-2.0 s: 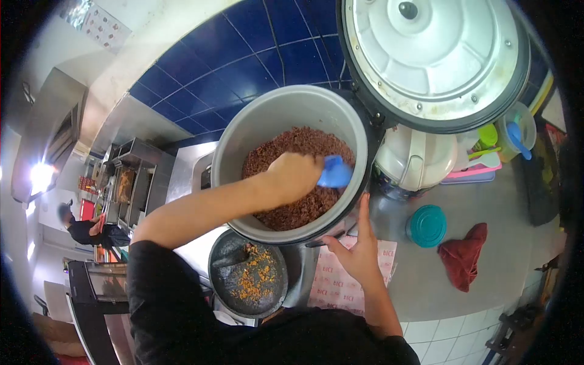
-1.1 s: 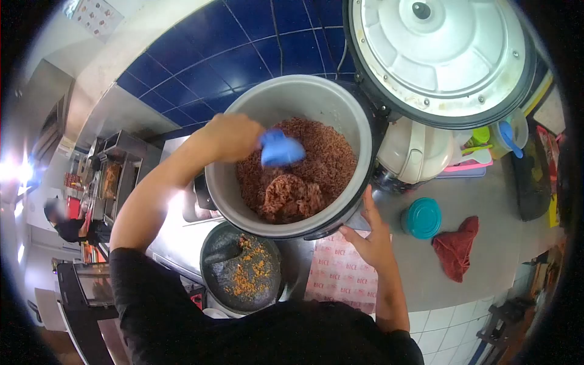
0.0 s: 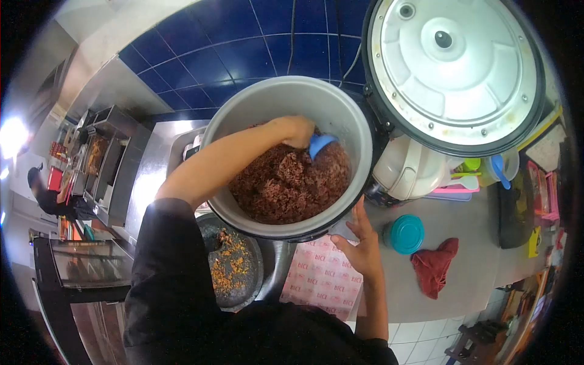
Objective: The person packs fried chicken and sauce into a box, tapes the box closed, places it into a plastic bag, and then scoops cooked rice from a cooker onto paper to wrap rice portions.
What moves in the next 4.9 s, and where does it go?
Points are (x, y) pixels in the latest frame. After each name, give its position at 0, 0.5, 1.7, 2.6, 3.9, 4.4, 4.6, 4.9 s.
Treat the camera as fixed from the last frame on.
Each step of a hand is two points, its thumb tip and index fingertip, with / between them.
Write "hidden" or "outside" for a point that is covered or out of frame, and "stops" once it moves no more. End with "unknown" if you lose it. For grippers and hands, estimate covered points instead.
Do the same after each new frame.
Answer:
blue plastic rice scoop: (320, 145) (284, 195) (288, 198) (274, 177) (292, 199) (292, 186) (287, 178) (284, 179)
left hand: (300, 143)/(296, 140) (262, 186)/(277, 171) (267, 188)/(263, 184) (252, 175)/(253, 170) (268, 197)/(276, 193) (263, 185)/(271, 181) (264, 175)/(277, 162) (263, 174)/(271, 168)
right hand: (330, 239)/(361, 195) (333, 236)/(363, 195) (339, 236)/(361, 200) (340, 236)/(359, 201) (341, 237)/(360, 202) (340, 237)/(357, 207) stops

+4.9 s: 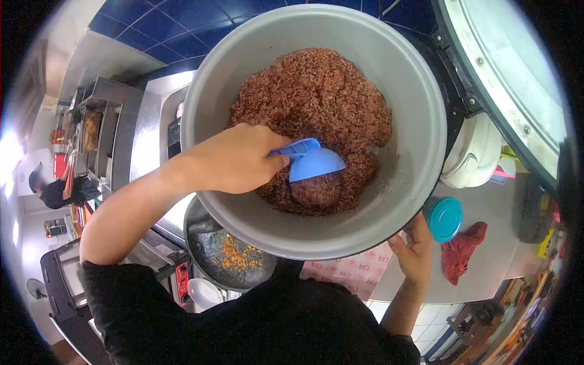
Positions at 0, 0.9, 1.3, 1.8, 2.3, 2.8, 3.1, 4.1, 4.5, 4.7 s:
blue plastic rice scoop: (313, 162) (334, 193) (296, 152) (320, 244) (349, 241) (343, 239) (344, 238) (290, 107) (309, 131) (309, 131)
round portion of red rice: hidden (345, 210) (325, 212) (334, 286) hidden hidden hidden (342, 277) stops
left hand: (281, 156)/(291, 142) (304, 194)/(310, 187) (232, 205)/(261, 192) (293, 293)/(306, 292) (333, 288)/(336, 272) (324, 284)/(337, 273) (318, 280)/(334, 270) (257, 302)/(221, 303) (295, 312)/(296, 305) (309, 299)/(312, 292)
right hand: (386, 237)/(407, 196) (381, 237)/(401, 197) (374, 262)/(384, 248) (370, 283)/(389, 279) (369, 282)/(379, 277) (374, 278)/(382, 274) (375, 276)/(383, 273) (349, 301)/(348, 295) stops

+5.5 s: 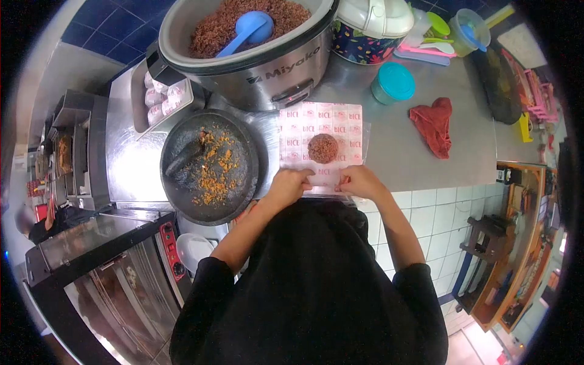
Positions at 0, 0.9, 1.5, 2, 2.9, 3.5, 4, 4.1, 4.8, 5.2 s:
pink printed rice wrapper: (321, 148) (323, 145) (325, 139) (326, 130) (321, 145) (322, 145) (323, 146) (323, 145) (324, 145) (327, 139)
left hand: (309, 187)/(312, 175) (292, 145)/(286, 147) (338, 140)/(328, 121) (331, 130)/(325, 106) (318, 157)/(325, 147) (302, 156)/(305, 147) (303, 160)/(306, 151) (303, 155)/(305, 148) (310, 151)/(312, 138) (313, 146)/(314, 136)
right hand: (341, 189)/(345, 183) (350, 141)/(354, 144) (357, 156)/(359, 163) (350, 119)/(354, 91) (326, 173)/(325, 156) (348, 160)/(347, 154) (349, 162)/(344, 154) (348, 158)/(343, 150) (344, 154)/(344, 148) (338, 154)/(341, 139)

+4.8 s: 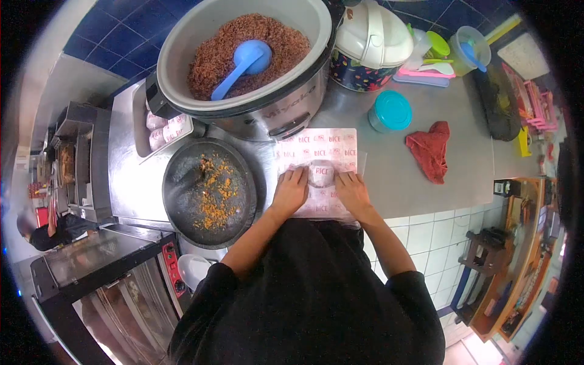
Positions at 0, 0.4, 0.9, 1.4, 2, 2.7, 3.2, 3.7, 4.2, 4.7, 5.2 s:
blue plastic rice scoop: (247, 61) (247, 61) (247, 61) (247, 61) (247, 61) (247, 61) (257, 54) (280, 45) (264, 66) (286, 59) (277, 80)
pink printed rice wrapper: (320, 173) (323, 168) (328, 186) (291, 184) (161, 133) hidden hidden hidden hidden hidden hidden
left hand: (306, 182)/(308, 170) (309, 177)/(310, 168) (309, 202)/(318, 190) (289, 193)/(277, 185) (157, 119)/(155, 127) (113, 110)/(124, 113) (244, 69)/(245, 52) (259, 40)/(258, 35) (243, 65)/(245, 63) (260, 58)/(262, 55) (250, 69)/(251, 70)
right hand: (339, 184)/(339, 178) (333, 184)/(337, 169) (343, 168)/(326, 167) (306, 168)/(293, 171) (278, 173)/(280, 165) (300, 168)/(300, 165) (329, 146)/(325, 144) (314, 101)/(330, 69) (313, 108)/(330, 73) (315, 109)/(331, 75) (318, 110)/(334, 81)

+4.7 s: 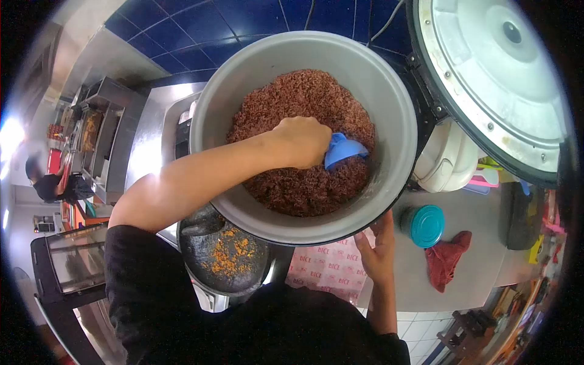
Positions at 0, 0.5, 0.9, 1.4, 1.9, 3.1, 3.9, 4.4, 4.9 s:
blue plastic rice scoop: (344, 151) (327, 184) (344, 118) (342, 177) (332, 181) (333, 191) (340, 137) (344, 152) (344, 185)
round portion of red rice: hidden hidden hidden hidden hidden hidden hidden (350, 171) (352, 193)
left hand: (317, 150)/(319, 141) (301, 172)/(302, 167) (319, 118)/(332, 99) (312, 179)/(317, 168) (308, 176)/(310, 171) (298, 193)/(299, 185) (314, 137)/(334, 118) (323, 151)/(317, 148) (318, 187)/(315, 182)
right hand: (354, 234)/(385, 198) (357, 234)/(384, 202) (360, 231)/(385, 200) (362, 231)/(383, 200) (368, 229)/(384, 201) (369, 228)/(382, 203) (364, 233)/(382, 200) stops

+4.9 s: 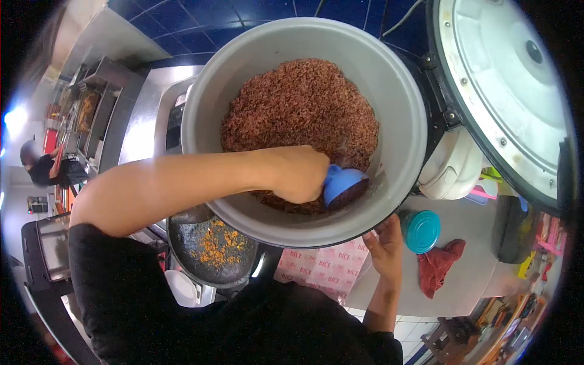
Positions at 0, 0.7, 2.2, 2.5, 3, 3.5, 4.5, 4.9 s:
blue plastic rice scoop: (343, 183) (282, 144) (329, 245) (327, 243) (330, 230) (323, 242) (299, 173) (274, 105)
pink printed rice wrapper: (321, 267) (321, 267) (321, 267) (328, 263) (330, 263) (331, 257) (324, 266) (323, 262)
round portion of red rice: (350, 193) (309, 162) hidden hidden (329, 259) stops
left hand: (316, 184)/(312, 179) (247, 168)/(269, 161) (309, 284)/(323, 275) (307, 279)/(321, 271) (310, 283)/(323, 272) (306, 282)/(321, 271) (239, 333)/(192, 313) (202, 216)/(192, 172)
right hand: (361, 234)/(379, 204) (377, 246)/(388, 229) (348, 283)/(350, 288) (347, 279)/(351, 284) (347, 280)/(349, 286) (347, 278)/(350, 283) (316, 300)/(315, 291) (315, 299)/(313, 288)

